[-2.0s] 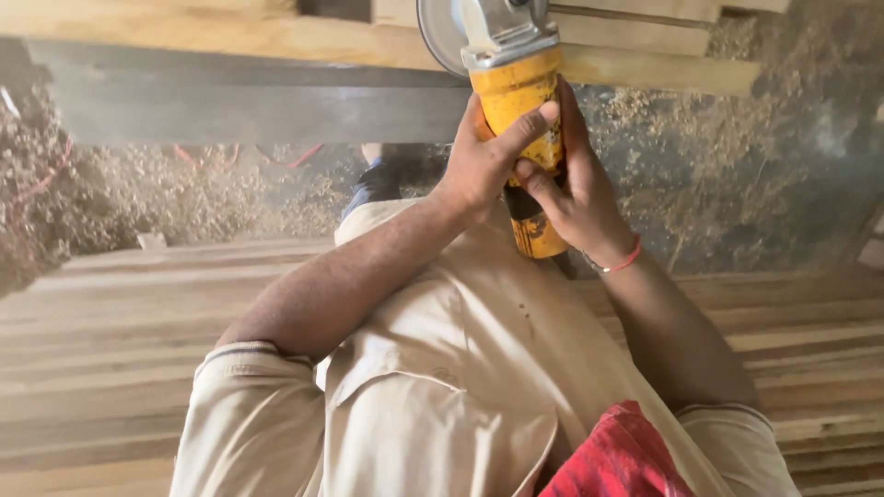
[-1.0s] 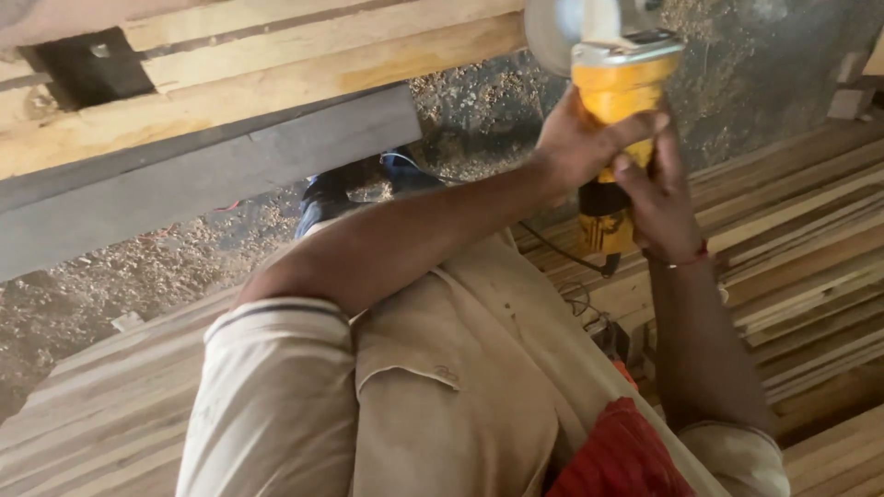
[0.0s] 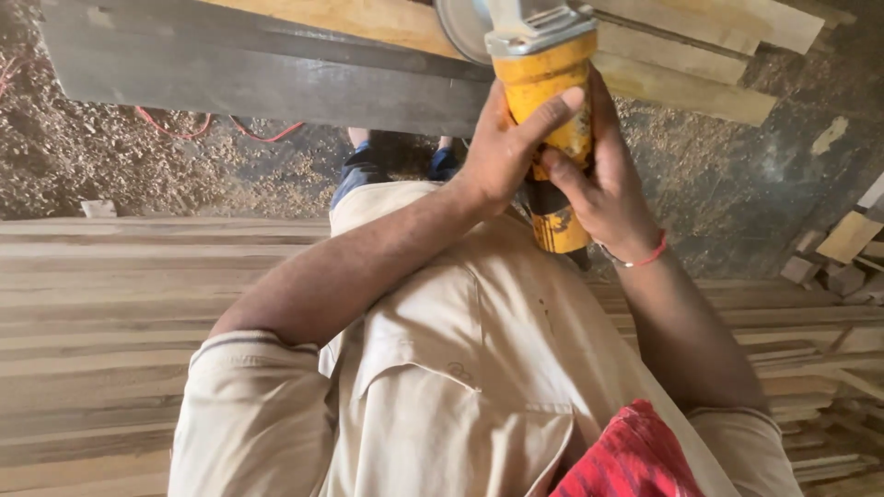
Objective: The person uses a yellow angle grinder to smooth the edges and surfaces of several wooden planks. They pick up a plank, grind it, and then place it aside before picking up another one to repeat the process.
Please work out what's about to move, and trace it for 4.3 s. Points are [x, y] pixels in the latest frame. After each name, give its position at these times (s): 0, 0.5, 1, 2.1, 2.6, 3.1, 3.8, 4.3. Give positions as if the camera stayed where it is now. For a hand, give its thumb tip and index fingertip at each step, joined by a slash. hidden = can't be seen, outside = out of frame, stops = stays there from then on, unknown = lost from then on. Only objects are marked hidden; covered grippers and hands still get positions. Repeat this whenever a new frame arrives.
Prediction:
yellow angle grinder: [544, 86] [705, 129] [784, 151] [604, 109] [752, 147] [742, 157] [514, 118] [624, 140]
left hand: [567, 100]/[559, 69] [729, 150]/[705, 120] [820, 182]/[772, 142] [633, 125]/[614, 93] [781, 177]/[742, 136] [771, 188]/[729, 150] [542, 134]/[527, 104] [648, 164]/[625, 131]
right hand: [549, 157]/[587, 69] [702, 189]/[743, 124] [764, 205]/[802, 156] [599, 173]/[639, 92] [745, 203]/[791, 145] [722, 211]/[780, 165] [514, 185]/[561, 104] [611, 201]/[666, 131]

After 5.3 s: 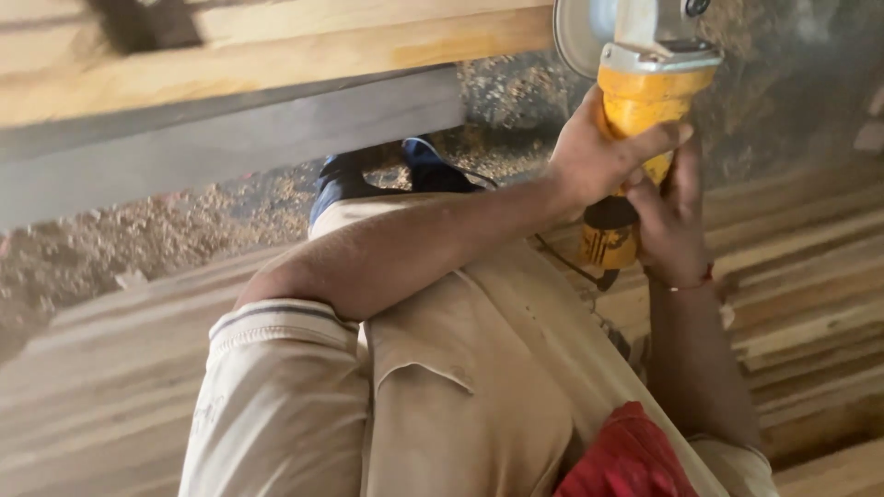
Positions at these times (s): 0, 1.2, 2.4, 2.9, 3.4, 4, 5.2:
yellow angle grinder: [645, 105] [645, 108] [631, 126] [211, 167] [91, 177] [180, 161] [402, 67]
left hand: [680, 130]/[641, 94] [682, 140]/[641, 92] [429, 173]/[341, 62] [228, 192]/[256, 141] [90, 198]/[110, 144] [185, 184]/[185, 128] [435, 80]/[418, 39]
right hand: [629, 172]/[665, 117] [631, 173]/[688, 97] [582, 200]/[657, 111] [260, 247]/[209, 141] [184, 242]/[69, 148] [259, 231]/[188, 113] [418, 151]/[441, 29]

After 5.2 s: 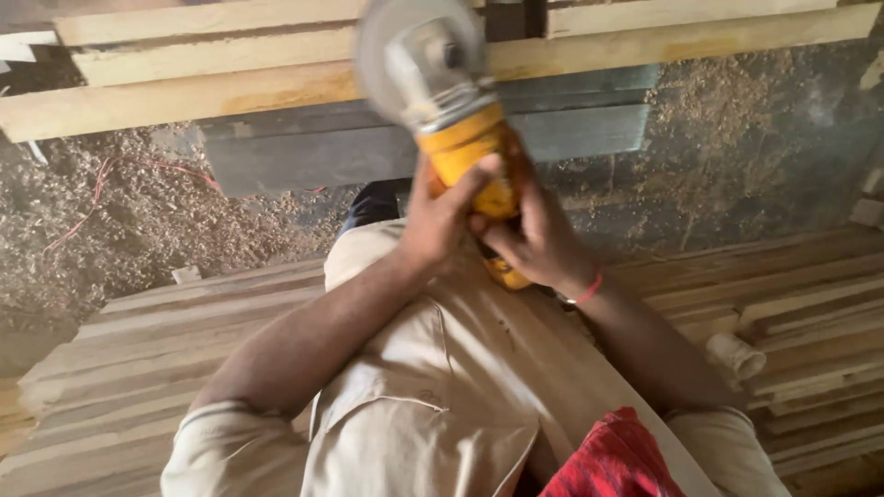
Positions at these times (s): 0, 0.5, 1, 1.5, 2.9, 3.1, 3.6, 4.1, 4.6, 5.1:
yellow angle grinder: [464, 149] [456, 129] [492, 132] [374, 171] [548, 157] [563, 155] [372, 184] [258, 199] [437, 173] [624, 147]
left hand: [493, 162]/[477, 125] [482, 151]/[469, 124] [518, 144]/[497, 116] [401, 186]/[392, 150] [582, 183]/[554, 140] [596, 183]/[566, 142] [390, 198]/[392, 158] [256, 212]/[265, 168] [457, 188]/[450, 150] [657, 174]/[627, 135]
right hand: [471, 217]/[501, 123] [471, 206]/[503, 111] [491, 202]/[533, 107] [402, 241]/[409, 141] [534, 232]/[568, 149] [544, 234]/[581, 156] [385, 255]/[385, 166] [300, 257]/[274, 169] [446, 241]/[458, 153] [602, 215]/[650, 138]

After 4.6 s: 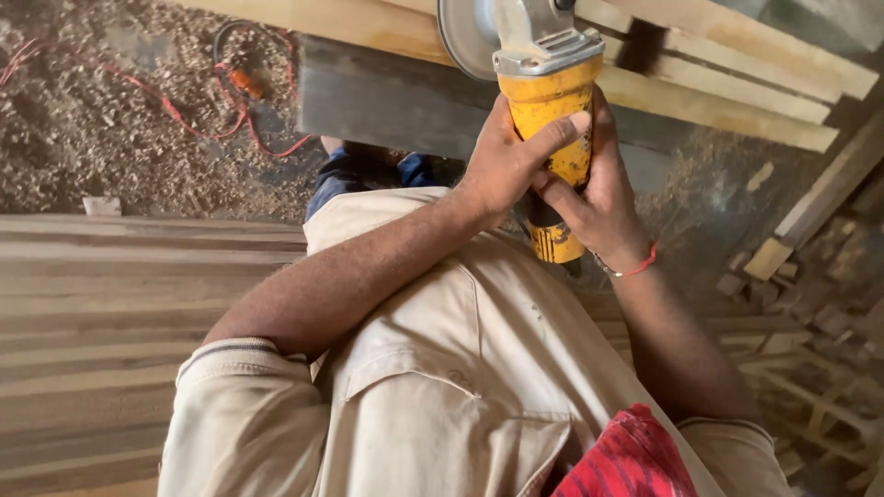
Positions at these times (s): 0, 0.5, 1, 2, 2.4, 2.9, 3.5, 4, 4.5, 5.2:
yellow angle grinder: [550, 105] [694, 141] [627, 122] [184, 47] [487, 84] [694, 147] [659, 125] [795, 177] [799, 174] [723, 152]
left hand: [575, 122]/[555, 91] [718, 171]/[685, 136] [650, 146]/[621, 112] [192, 58]/[213, 20] [513, 108]/[504, 77] [718, 177]/[690, 140] [687, 148]/[664, 118] [820, 203]/[781, 177] [824, 199]/[800, 182] [741, 176]/[719, 147]
right hand: [536, 175]/[583, 90] [663, 195]/[723, 137] [602, 189]/[667, 114] [242, 146]/outside [486, 166]/[531, 56] [664, 200]/[729, 148] [637, 191]/[707, 111] [773, 210]/[807, 175] [775, 209]/[813, 176] [701, 206]/[772, 145]

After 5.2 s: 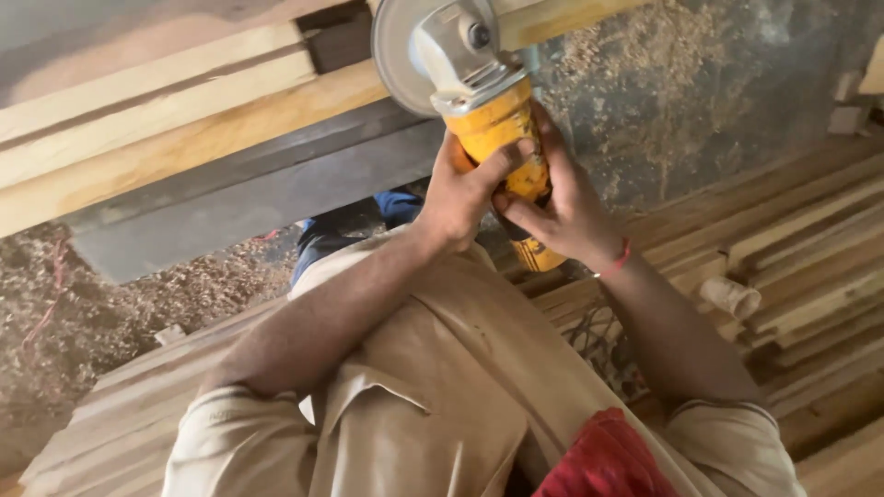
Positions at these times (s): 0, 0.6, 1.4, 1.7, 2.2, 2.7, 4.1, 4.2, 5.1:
yellow angle grinder: [495, 130] [736, 53] [197, 250] outside outside outside [133, 234] [31, 271] [153, 233]
left hand: [521, 148]/[505, 115] [786, 61]/[752, 50] [229, 272]/[204, 219] outside outside outside [168, 245]/[167, 207] [49, 282]/[55, 236] [181, 244]/[187, 212]
right hand: [501, 196]/[534, 101] [706, 106]/[741, 51] [255, 315]/[196, 216] [76, 351]/outside [15, 346]/outside [19, 360]/outside [199, 303]/[110, 213] [127, 320]/[3, 240] [232, 295]/[149, 194]

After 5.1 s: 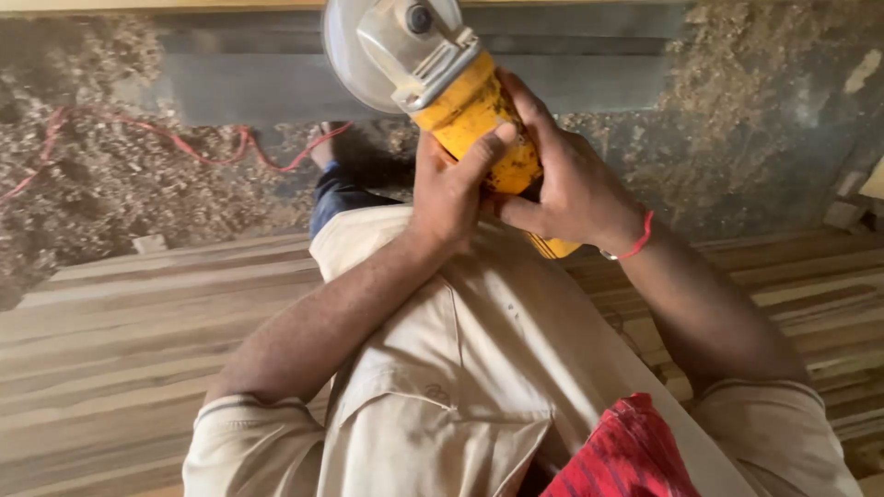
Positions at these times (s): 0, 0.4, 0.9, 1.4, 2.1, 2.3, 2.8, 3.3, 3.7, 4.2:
yellow angle grinder: [464, 116] [670, 106] [877, 92] [771, 111] [439, 104] [507, 95] [806, 117] outside [763, 117] [549, 106]
left hand: [500, 134]/[495, 106] [703, 130]/[679, 99] outside/[862, 84] [802, 138]/[763, 102] [478, 127]/[470, 93] [543, 122]/[535, 96] [831, 146]/[795, 113] outside [791, 142]/[759, 102] [581, 125]/[566, 91]
right hand: [497, 206]/[511, 71] [663, 193]/[733, 66] [828, 157]/outside [725, 180]/[837, 93] [464, 198]/[495, 64] [510, 191]/[564, 62] [759, 181]/[867, 98] [870, 169]/outside [723, 180]/[803, 98] [543, 184]/[597, 56]

